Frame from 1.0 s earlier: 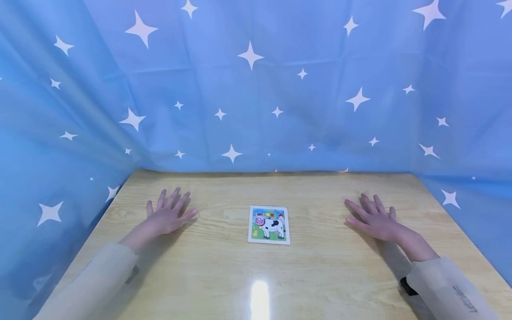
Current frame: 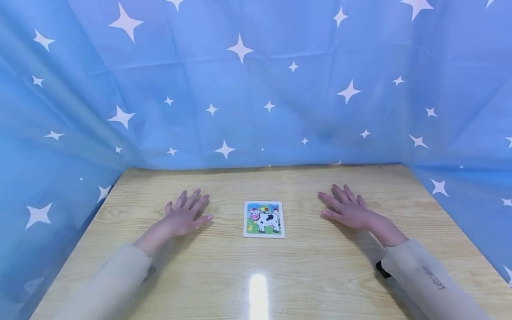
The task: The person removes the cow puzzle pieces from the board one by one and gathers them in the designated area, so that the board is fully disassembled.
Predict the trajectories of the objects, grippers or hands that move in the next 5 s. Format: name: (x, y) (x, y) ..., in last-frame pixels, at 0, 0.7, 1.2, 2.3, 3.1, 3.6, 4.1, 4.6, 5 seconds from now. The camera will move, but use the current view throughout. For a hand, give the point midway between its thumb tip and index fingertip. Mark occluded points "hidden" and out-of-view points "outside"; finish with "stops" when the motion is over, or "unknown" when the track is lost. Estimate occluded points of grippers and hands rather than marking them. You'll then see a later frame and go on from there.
left hand: (216, 206) (230, 210) (241, 210) (253, 216) stops
right hand: (326, 204) (311, 206) (299, 207) (276, 211) (265, 212) (262, 212) stops

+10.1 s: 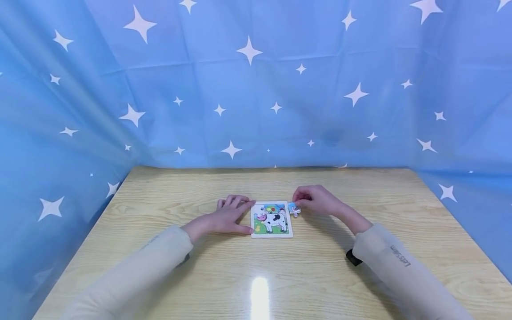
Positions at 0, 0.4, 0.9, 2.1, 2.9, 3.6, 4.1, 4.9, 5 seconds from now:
blue corner puzzle piece with cow head: (294, 209) (301, 209) (308, 207) (318, 204) stops
right hand: (302, 204) (309, 205) (317, 203) (327, 202) (321, 201) (306, 205) (297, 206) (285, 209) (283, 210)

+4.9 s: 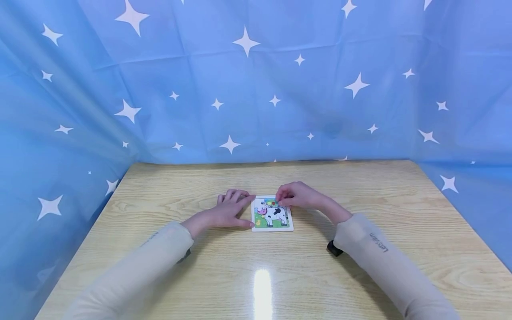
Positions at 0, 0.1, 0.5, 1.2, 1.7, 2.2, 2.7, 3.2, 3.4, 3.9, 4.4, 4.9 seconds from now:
edge puzzle piece with yellow patch: (270, 203) (270, 203) (270, 203) (270, 203) (270, 203) (268, 201) (269, 201) (267, 204) (269, 203) (281, 201) (294, 201) (304, 200)
right hand: (285, 204) (283, 205) (277, 206) (272, 207) (270, 207) (269, 207) (270, 206) (271, 201) (273, 199) (286, 198) (298, 197) (308, 197)

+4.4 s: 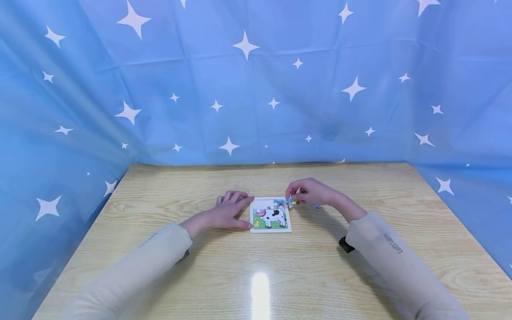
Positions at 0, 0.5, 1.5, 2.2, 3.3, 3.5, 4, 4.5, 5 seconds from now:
edge puzzle piece with yellow patch: (292, 202) (303, 201) (323, 200) (331, 201) stops
right hand: (296, 199) (306, 198) (327, 196) (334, 197) (330, 196) (326, 197) (314, 198) (305, 200) (297, 202)

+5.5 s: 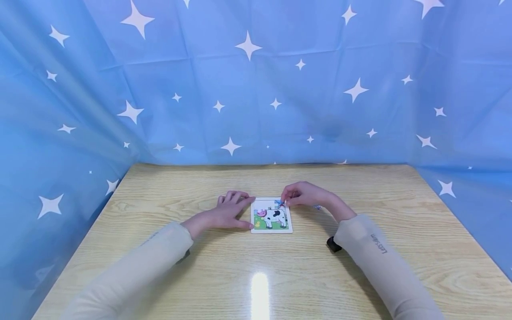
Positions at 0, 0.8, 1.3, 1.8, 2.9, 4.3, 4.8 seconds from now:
blue corner puzzle piece with red roof: (280, 204) (280, 204) (280, 203) (280, 203) (287, 203) (319, 200) (333, 200)
right hand: (291, 204) (284, 209) (283, 210) (284, 210) (293, 201) (324, 194) (338, 196)

